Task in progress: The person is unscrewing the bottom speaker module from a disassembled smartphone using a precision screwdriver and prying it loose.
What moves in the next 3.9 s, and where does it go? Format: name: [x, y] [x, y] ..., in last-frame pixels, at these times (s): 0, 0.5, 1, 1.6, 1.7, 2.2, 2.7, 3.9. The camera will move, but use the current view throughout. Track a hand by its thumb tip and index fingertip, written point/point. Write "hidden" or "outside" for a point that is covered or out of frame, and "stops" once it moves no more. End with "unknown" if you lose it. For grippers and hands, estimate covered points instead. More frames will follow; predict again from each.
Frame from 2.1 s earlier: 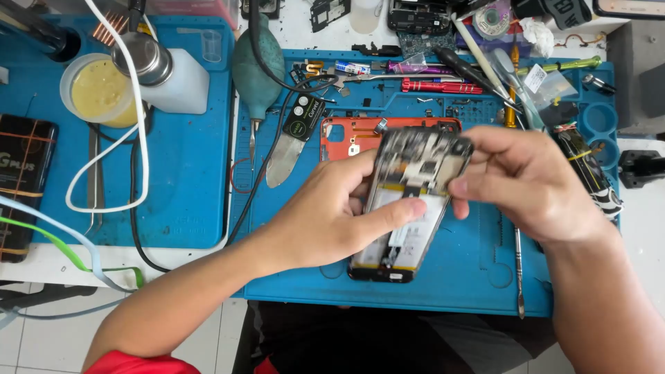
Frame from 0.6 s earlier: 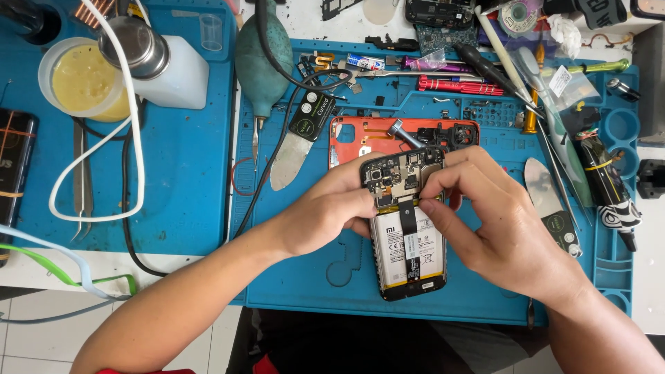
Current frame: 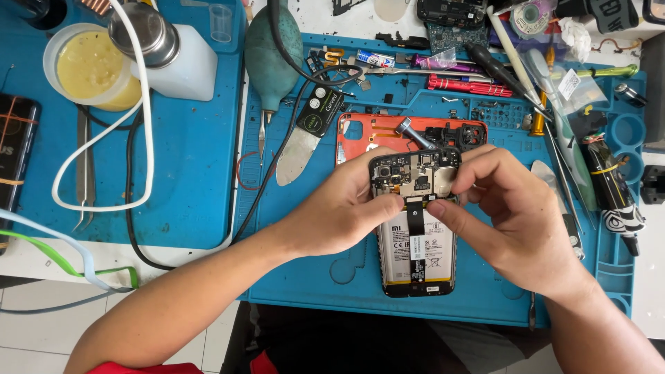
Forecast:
opened smartphone with exposed battery: [416, 222] [410, 228] [436, 236] [440, 234] [440, 233] [439, 236] [432, 224] [425, 213]
left hand: [405, 200]/[423, 174] [399, 197]/[401, 188] [419, 228]/[441, 194] [427, 227]/[450, 196] [427, 226]/[448, 200] [427, 229]/[446, 207] [407, 200]/[421, 157] [387, 170]/[397, 168]
right hand: [437, 208]/[460, 192] [432, 214]/[455, 197] [432, 212]/[438, 170] [436, 205]/[444, 163] [438, 205]/[444, 164] [434, 207]/[448, 171] [451, 201]/[424, 158] [445, 212]/[437, 165]

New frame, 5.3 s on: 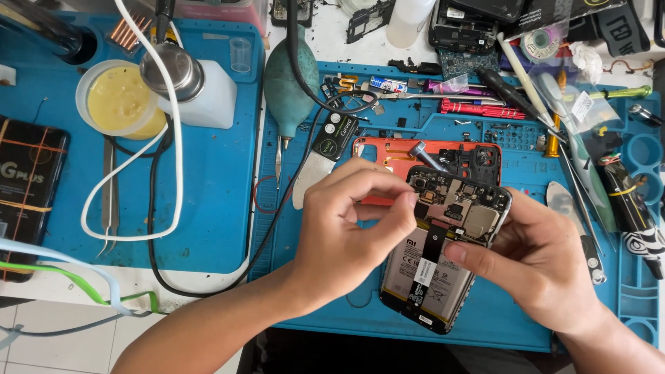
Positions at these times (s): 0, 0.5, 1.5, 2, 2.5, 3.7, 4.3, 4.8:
opened smartphone with exposed battery: [441, 249] [438, 245] [443, 246] [428, 267] [428, 266] [423, 269] [424, 261] [440, 217]
left hand: [416, 202]/[414, 201] [401, 193]/[403, 197] [414, 218]/[410, 172] [405, 214]/[406, 203] [413, 218]/[414, 211] [414, 222]/[401, 232] [417, 198]/[427, 186] [430, 234]/[449, 216]
right hand: [453, 253]/[450, 203] [453, 247]/[447, 201] [463, 237]/[443, 191] [446, 254]/[436, 233] [441, 258]/[439, 241] [436, 262]/[424, 236] [440, 240]/[420, 205] [500, 184]/[450, 177]

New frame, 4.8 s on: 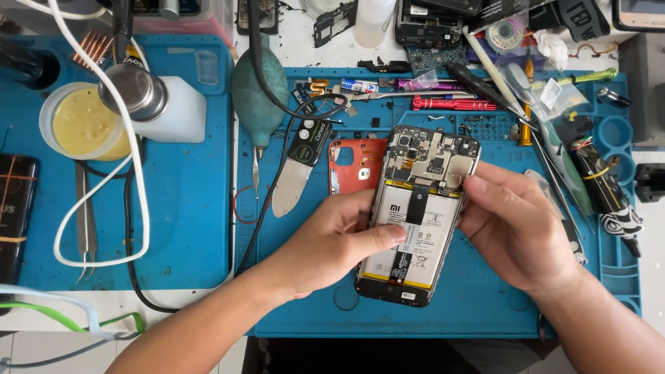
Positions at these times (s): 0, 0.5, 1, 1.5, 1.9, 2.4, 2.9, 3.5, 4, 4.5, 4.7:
left hand: [405, 234]/[424, 213] [406, 237]/[423, 208] [410, 235]/[429, 209] [409, 238]/[426, 212] [414, 243]/[429, 222] [411, 244]/[422, 229] [414, 248]/[419, 238] [414, 243]/[425, 234] [408, 241]/[423, 222] [407, 237]/[422, 209] [407, 240]/[428, 208]
right hand: [470, 179]/[424, 175] [445, 199]/[449, 176] [450, 196]/[462, 184] [455, 198]/[449, 185] [444, 199]/[447, 189] [437, 201]/[444, 191] [440, 206]/[448, 191] [439, 209]/[457, 185] [435, 215]/[447, 213] [444, 235]/[458, 234] [448, 240]/[457, 238]

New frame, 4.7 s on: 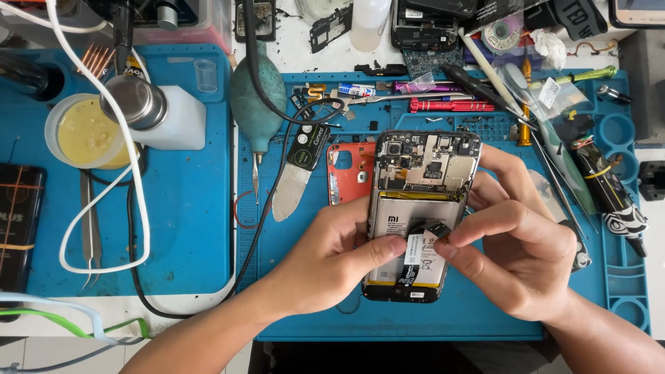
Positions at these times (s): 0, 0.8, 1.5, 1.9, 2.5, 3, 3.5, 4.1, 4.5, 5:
opened smartphone with exposed battery: [417, 216] [414, 212] [421, 224] [423, 227] [424, 234] [420, 239] stops
left hand: [404, 242]/[426, 209] [411, 248]/[421, 215] [416, 260]/[425, 232] [416, 265]/[428, 231] [419, 272]/[429, 246] [415, 269]/[429, 241] [417, 263]/[427, 247] stops
right hand: [446, 242]/[455, 239] [470, 232]/[516, 157] [481, 191]/[488, 150] [485, 195]/[493, 153] [518, 202]/[493, 159] [480, 190]/[482, 157] [474, 205]/[470, 163] [491, 197]/[471, 163] [474, 199]/[475, 169] [475, 200]/[473, 166]

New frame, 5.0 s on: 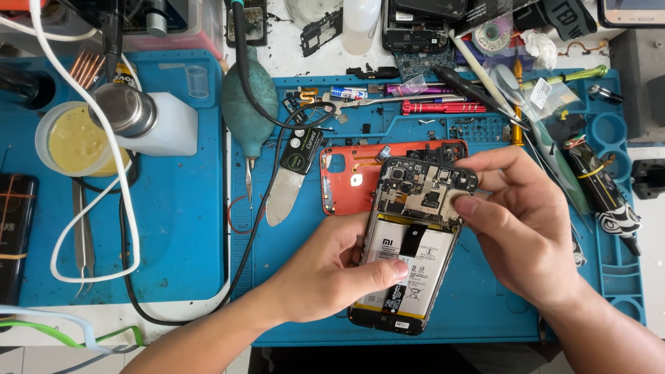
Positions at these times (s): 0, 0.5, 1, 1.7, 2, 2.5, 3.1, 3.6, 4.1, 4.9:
opened smartphone with exposed battery: [410, 244] [411, 245] [408, 247] [384, 259] [384, 257] [385, 256] [386, 252] [342, 194] [339, 182] [384, 243]
left hand: [408, 269]/[419, 251] [407, 271]/[421, 251] [405, 268]/[419, 251] [401, 229]/[364, 250] [398, 226]/[386, 250] [396, 227]/[365, 254] [400, 229]/[373, 260] [324, 157]/[341, 159] [329, 178]/[345, 143] [347, 233]/[358, 182]
right hand: [465, 202]/[462, 167] [479, 202]/[462, 167] [459, 197]/[458, 165] [435, 220]/[426, 182] [437, 238]/[419, 171] [432, 236]/[420, 166] [429, 230]/[420, 178] [409, 247]/[384, 226] [412, 226]/[382, 221] [452, 225]/[421, 214]

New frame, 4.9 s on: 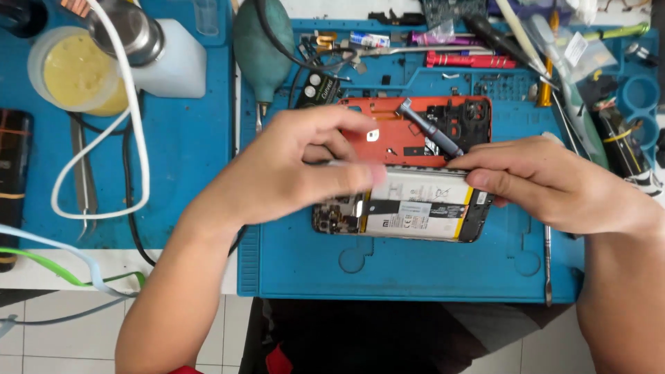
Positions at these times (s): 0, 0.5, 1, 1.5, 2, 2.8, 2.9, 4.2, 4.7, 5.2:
opened smartphone with exposed battery: [401, 203] [390, 213] [391, 210] [388, 210] [374, 209] [372, 209] [372, 209] [373, 213] [391, 227] [391, 227]
blue-gray precision screwdriver: [432, 132] [445, 132] [445, 124] [509, 120] [510, 140] [502, 165] [497, 160] [505, 164] [486, 169] [489, 185]
left hand: [377, 178]/[384, 131] [375, 247]/[399, 179] [365, 248]/[387, 174] [363, 244]/[364, 187] [345, 251]/[355, 196] [349, 245]/[356, 190] [348, 244]/[356, 190] [360, 256]/[360, 190] [272, 229]/[303, 210] [204, 108]/[215, 101]
right hand: [475, 184]/[441, 175] [466, 162]/[460, 157] [455, 143]/[454, 124] [487, 159]/[513, 120] [479, 174]/[506, 135] [458, 188]/[501, 163] [458, 183]/[502, 157] [473, 183]/[525, 149] [462, 168]/[491, 157] [448, 196]/[488, 172]

